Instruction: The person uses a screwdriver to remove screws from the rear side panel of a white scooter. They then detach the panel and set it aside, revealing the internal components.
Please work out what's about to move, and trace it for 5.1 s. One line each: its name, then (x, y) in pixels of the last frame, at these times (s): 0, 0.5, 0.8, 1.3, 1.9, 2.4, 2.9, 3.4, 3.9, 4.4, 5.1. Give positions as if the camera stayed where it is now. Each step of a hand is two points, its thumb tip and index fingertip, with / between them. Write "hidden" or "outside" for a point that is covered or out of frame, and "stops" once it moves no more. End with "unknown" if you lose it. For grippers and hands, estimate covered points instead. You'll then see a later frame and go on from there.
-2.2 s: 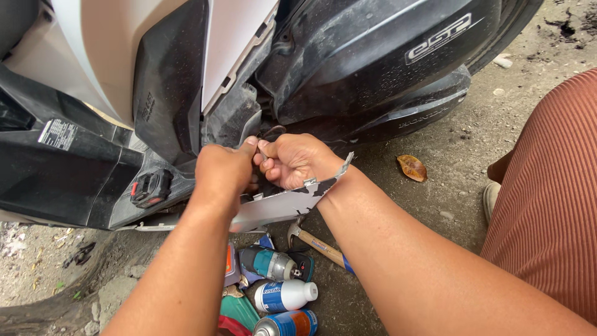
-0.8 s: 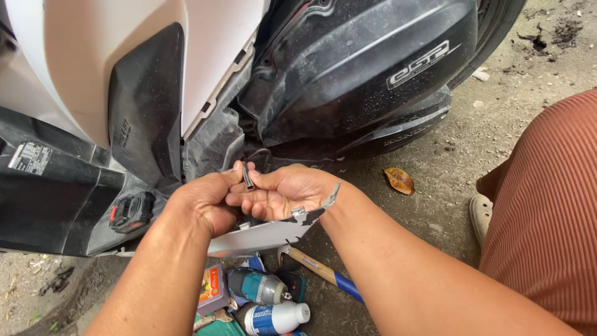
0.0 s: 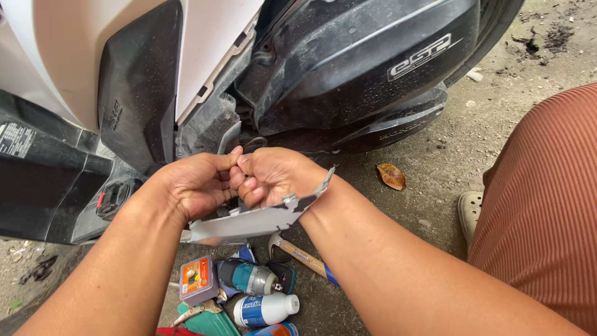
yellow and grey screwdriver handle: hidden (385, 267) (394, 249) (270, 172) (248, 212) (258, 210) (255, 208) (245, 188) (247, 182) (249, 187) (289, 216)
metal screwdriver shaft with socket end: (240, 165) (243, 161) (248, 159) (248, 158) (245, 153) (245, 153) (244, 152) hidden hidden hidden (236, 159)
left hand: (240, 147)/(243, 155) (241, 143)/(249, 147) (244, 144)/(253, 148) (247, 141)/(258, 149) (240, 139)/(251, 144) (240, 136)/(252, 143) (239, 136)/(251, 142) (236, 137)/(253, 147) (241, 142)/(251, 148) (243, 139)/(249, 158) (233, 138)/(242, 145)
right hand: (235, 159)/(235, 166) (372, 244)/(380, 250) (384, 257)/(396, 258) (292, 190)/(279, 190) (257, 205)/(244, 215) (262, 196)/(245, 206) (250, 196)/(249, 202) (248, 157)/(232, 174) (265, 154)/(230, 183) (247, 164)/(241, 189) (299, 215)/(287, 228)

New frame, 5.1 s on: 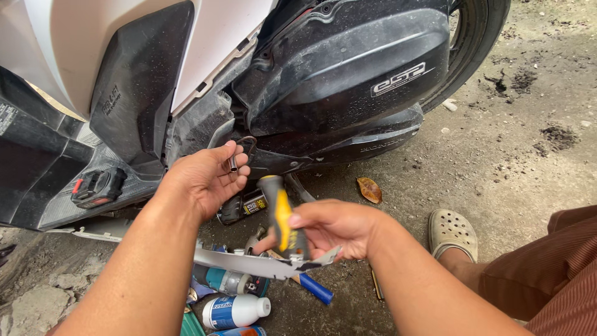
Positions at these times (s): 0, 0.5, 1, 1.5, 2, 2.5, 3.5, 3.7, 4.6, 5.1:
yellow and grey screwdriver handle: (283, 217) (356, 283) hidden hidden hidden hidden hidden hidden hidden hidden
left hand: (231, 143)/(239, 150) (226, 151)/(247, 161) (230, 154)/(243, 173) (235, 162)/(241, 168) (240, 159)/(252, 186) (234, 164)/(246, 172) (228, 169)/(229, 164) (229, 169)/(240, 176) (231, 164)/(243, 176) (229, 164)/(232, 168)
right hand: (292, 217)/(279, 230) (327, 224)/(335, 229) (241, 146)/(219, 161) (230, 157)/(225, 168) (229, 151)/(227, 163) (229, 155)/(223, 165) (223, 160)/(223, 173) (231, 159)/(221, 167) (226, 153)/(218, 162) (225, 156)/(219, 172)

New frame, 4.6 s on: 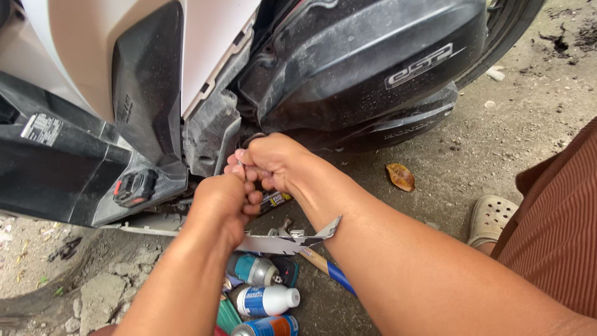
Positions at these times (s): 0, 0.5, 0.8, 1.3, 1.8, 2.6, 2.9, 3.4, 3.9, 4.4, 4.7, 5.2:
metal screwdriver shaft with socket end: (242, 167) (235, 165) (238, 169) (245, 170) (237, 164) (241, 160) (241, 153) (241, 166) stops
left hand: (240, 165)/(252, 177) (237, 165)/(239, 170) (241, 164)/(253, 179) (240, 169)/(255, 169) (243, 164)/(242, 167) (246, 168)/(240, 159) (245, 160)/(242, 153) (248, 164)/(262, 181) (244, 163)/(256, 173) (241, 166)/(250, 173) (247, 168)/(265, 181) (235, 166)/(251, 168)
right hand: (234, 153)/(228, 162) (233, 157)/(229, 173) (234, 159)/(234, 168) (242, 157)/(231, 167) (235, 151)/(241, 165) (240, 152)/(229, 167) (237, 156)/(239, 162) (234, 154)/(249, 169) (238, 152)/(235, 164) (240, 150)/(228, 167) (239, 153)/(235, 163) (240, 150)/(232, 168)

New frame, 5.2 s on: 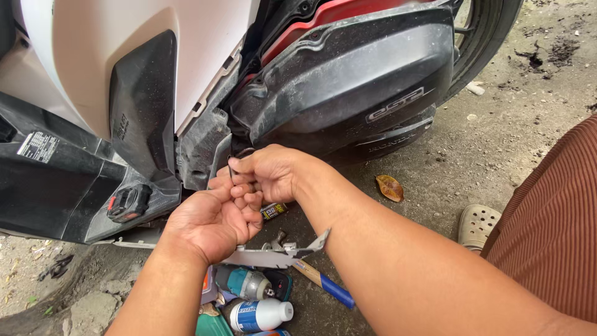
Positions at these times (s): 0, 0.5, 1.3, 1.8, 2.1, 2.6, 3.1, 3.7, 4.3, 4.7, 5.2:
metal screwdriver shaft with socket end: (231, 175) (225, 173) (241, 176) (234, 171) (238, 173) (247, 171) (249, 166) (250, 174) (243, 171) (235, 173) (235, 182)
black eSP air filter cover: (347, 82) (347, 82) (347, 82) (347, 82) (346, 82) (365, 88) (369, 79) (377, 106) (362, 95) (360, 111) (380, 103)
left hand: (226, 176)/(241, 178) (226, 170)/(243, 182) (235, 168)/(252, 183) (242, 169)/(254, 187) (234, 163)/(250, 175) (251, 188)/(271, 201) (252, 190)/(266, 208) (248, 205)/(265, 211) (241, 197)/(257, 205) (234, 188)/(252, 196) (230, 167)/(215, 197)
right hand: (231, 160)/(223, 178) (222, 156)/(229, 173) (235, 160)/(226, 175) (227, 151)/(240, 173) (271, 100)/(271, 128) (276, 112)/(307, 123) (271, 106)/(315, 142) (277, 123)/(309, 136) (261, 103)/(288, 126) (265, 120)/(272, 152) (230, 178)/(230, 186)

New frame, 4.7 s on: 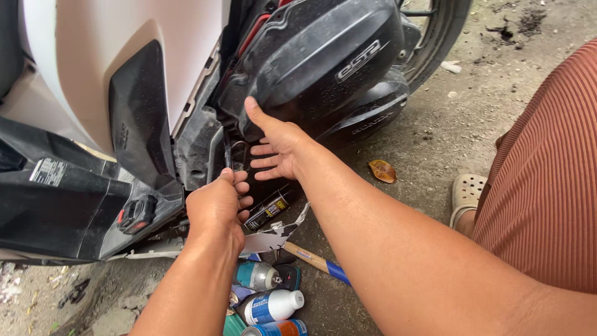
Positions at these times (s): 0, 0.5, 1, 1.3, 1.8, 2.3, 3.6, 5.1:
black eSP air filter cover: (315, 67) (331, 47) stops
left hand: (228, 169)/(245, 176) (221, 149)/(211, 178) (218, 138)/(172, 121) (216, 137)/(173, 123) (218, 134)/(176, 121) (219, 135)/(176, 121) (218, 134)/(175, 120) (222, 129)/(179, 116)
right hand: (248, 106)/(263, 141) (224, 163)/(225, 170) (222, 154)/(223, 167) (226, 159)/(221, 167) (226, 159)/(220, 159) (228, 159)/(219, 157) (224, 160)/(219, 156) (230, 151)/(227, 155)

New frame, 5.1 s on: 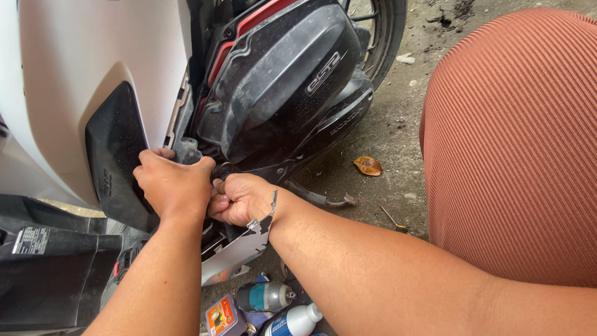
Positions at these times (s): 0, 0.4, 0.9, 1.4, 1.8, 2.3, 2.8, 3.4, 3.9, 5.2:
metal screwdriver shaft with socket end: hidden hidden hidden hidden hidden (212, 200) (214, 180) (207, 185) (208, 182) (216, 173)
left hand: (204, 162)/(163, 155) (205, 159)/(162, 152) (205, 161)/(162, 155) (205, 157)/(191, 167) (212, 158)/(197, 171) (212, 184)/(215, 190) (219, 176)/(223, 187) (201, 182)/(218, 181) (208, 181)/(217, 184) (205, 167)/(216, 169)
right hand: (215, 181)/(213, 185) (206, 182)/(213, 189) (205, 182)/(202, 186) (211, 190)/(212, 195) (217, 185)/(210, 188) (231, 168)/(238, 177) (248, 124)/(280, 122) (243, 127)/(274, 128) (244, 126)/(276, 128) (245, 126)/(268, 123)

